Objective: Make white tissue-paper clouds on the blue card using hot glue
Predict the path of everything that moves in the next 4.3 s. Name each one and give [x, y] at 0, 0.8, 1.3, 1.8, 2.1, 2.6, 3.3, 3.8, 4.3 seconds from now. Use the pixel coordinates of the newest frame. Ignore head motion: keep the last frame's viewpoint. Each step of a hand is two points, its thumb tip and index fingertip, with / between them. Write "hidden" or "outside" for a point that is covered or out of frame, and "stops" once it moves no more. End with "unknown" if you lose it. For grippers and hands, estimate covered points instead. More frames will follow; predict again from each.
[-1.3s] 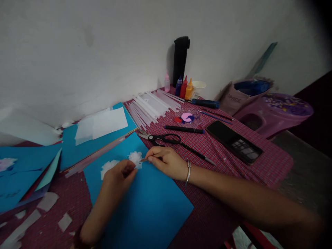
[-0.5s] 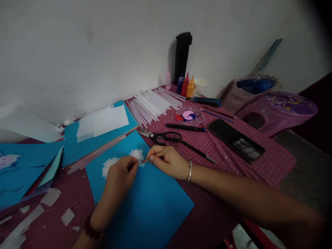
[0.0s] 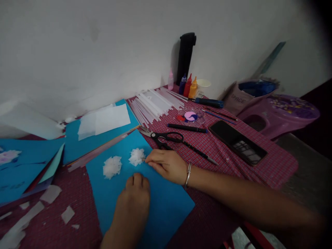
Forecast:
wooden craft stick: [156, 161] [156, 166] [155, 165] [151, 165] [154, 172] [160, 157] [155, 160] stops
small square of white tissue: [67, 214] [67, 214] [68, 214] [101, 198] [143, 186] [123, 159] [128, 172] [131, 180] [138, 164]
left hand: [139, 188]/[144, 188] outside/[106, 247] [59, 231]/[76, 215] [101, 199]/[100, 205] [142, 187]/[142, 191] [122, 155]/[115, 159] [127, 180]/[129, 185] [128, 175]/[129, 182] [134, 165]/[135, 162]
right hand: [149, 163]/[145, 166] [146, 169]/[148, 175] [145, 169]/[148, 174] [145, 167]/[141, 172] [143, 185]/[147, 182] [150, 157]/[146, 166] [146, 163]/[139, 164] stops

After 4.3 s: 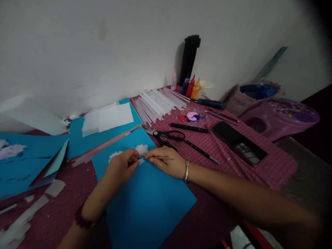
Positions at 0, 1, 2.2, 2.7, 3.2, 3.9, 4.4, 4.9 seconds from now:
wooden craft stick: [157, 158] [155, 166] [159, 169] [160, 165] [160, 156] [161, 150] [168, 147] [159, 154]
short strip of white tissue: hidden hidden [19, 220] [25, 211] [83, 185] [138, 174] [146, 157] [146, 157]
left hand: [137, 162]/[138, 159] [137, 163]/[137, 164] outside [28, 214]/[33, 214] [87, 184]/[86, 184] [135, 170]/[137, 176] [141, 158]/[141, 157] [140, 168]/[143, 166]
right hand: [150, 160]/[144, 161] [149, 166]/[146, 167] [147, 174]/[151, 185] [147, 170]/[149, 178] [152, 158]/[150, 166] [155, 152]/[149, 155] [159, 147]/[156, 153] [153, 156]/[148, 158]

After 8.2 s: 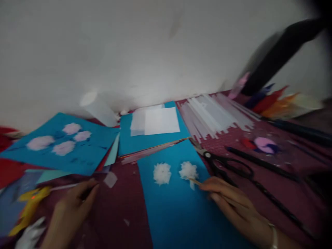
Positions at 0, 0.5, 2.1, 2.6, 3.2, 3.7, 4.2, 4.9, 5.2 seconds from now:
wooden craft stick: [218, 194] [218, 200] [187, 227] [207, 218] [205, 225] [211, 218] [203, 213] [221, 199] [215, 190]
blue card with two white tissue clouds: [187, 204] [187, 204] [187, 204] [187, 204] [187, 204] [187, 204] [187, 204] [187, 204] [169, 214]
wide piece of white tissue: [110, 180] [108, 181] outside outside hidden hidden hidden hidden hidden
left hand: [90, 190]/[91, 187] [106, 179]/[105, 177] outside outside [167, 219]/[173, 220] [170, 225]/[176, 219] [169, 225]/[175, 220] [169, 223]/[176, 219] [163, 219]/[170, 218]
right hand: [209, 196]/[198, 189] [208, 201]/[198, 194] [189, 238]/[179, 226] [199, 217]/[187, 209] [205, 228]/[195, 229] [211, 218]/[203, 224] [204, 214]/[193, 213] [213, 198]/[210, 204] [208, 191]/[207, 196]

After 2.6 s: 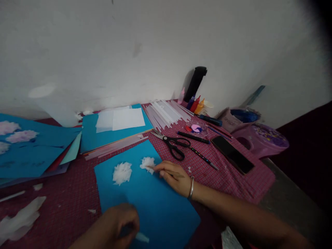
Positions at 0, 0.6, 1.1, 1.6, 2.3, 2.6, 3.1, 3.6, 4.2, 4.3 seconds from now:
wooden craft stick: [166, 172] [164, 174] [168, 170] [164, 169] [175, 159] [171, 155] [175, 159] [174, 157] [169, 159] [169, 159]
blue card with two white tissue clouds: [146, 201] [146, 201] [146, 201] [146, 201] [146, 201] [138, 195] [138, 204] [135, 201] stops
wide piece of white tissue: [141, 237] hidden hidden hidden hidden hidden [137, 201] [136, 200] [165, 189] [163, 183]
left hand: [133, 226]/[133, 238] [138, 190]/[144, 193] [141, 193]/[146, 192] [140, 194]/[146, 194] [141, 193]/[147, 192] [135, 196]/[141, 196] [133, 207]/[137, 203] [131, 205]/[133, 204] [159, 188]/[158, 193] [157, 182]/[156, 186]
right hand: [161, 172]/[153, 172] [164, 175]/[158, 180] [168, 169]/[163, 175] [164, 170]/[157, 172] [171, 161]/[168, 163] [167, 158]/[166, 159] [168, 161]/[169, 166] [169, 160]/[170, 164] [163, 160]/[163, 165] [163, 160]/[164, 164]

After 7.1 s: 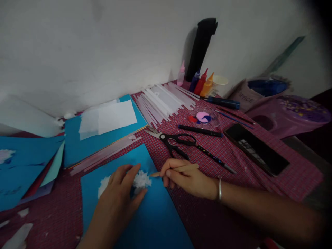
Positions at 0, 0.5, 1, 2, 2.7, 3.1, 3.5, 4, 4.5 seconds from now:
wooden craft stick: [174, 170] [178, 170] [178, 167] [164, 180] stops
black-handled scissors: [170, 139] [170, 139] [170, 139] [168, 139] [178, 225] [172, 215] [169, 215] [189, 218] [166, 144]
left hand: [142, 184]/[141, 167] [144, 187]/[149, 176] [141, 189]/[144, 169] [130, 194]/[129, 199] [131, 195]/[133, 186] [132, 195]/[132, 188] [132, 196]/[133, 188] [66, 220]/[78, 208] outside/[111, 235]
right hand: [166, 174]/[163, 180] [165, 172]/[164, 179] [165, 170]/[164, 177] [179, 155]/[173, 143] outside/[187, 234] [181, 240]/[180, 223] [176, 242]/[180, 222] outside/[189, 221] [174, 163]/[167, 155]

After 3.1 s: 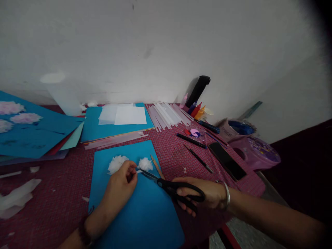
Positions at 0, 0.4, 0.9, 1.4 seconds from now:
black-handled scissors: [169, 185] [166, 185] [182, 184] [169, 141]
left hand: [136, 172]/[136, 168] [136, 174]/[137, 168] [95, 168]/[100, 166] [96, 217]/[109, 205]
right hand: [176, 192]/[173, 193] [173, 193]/[172, 193] [187, 192]/[180, 188] [172, 155]/[168, 149]

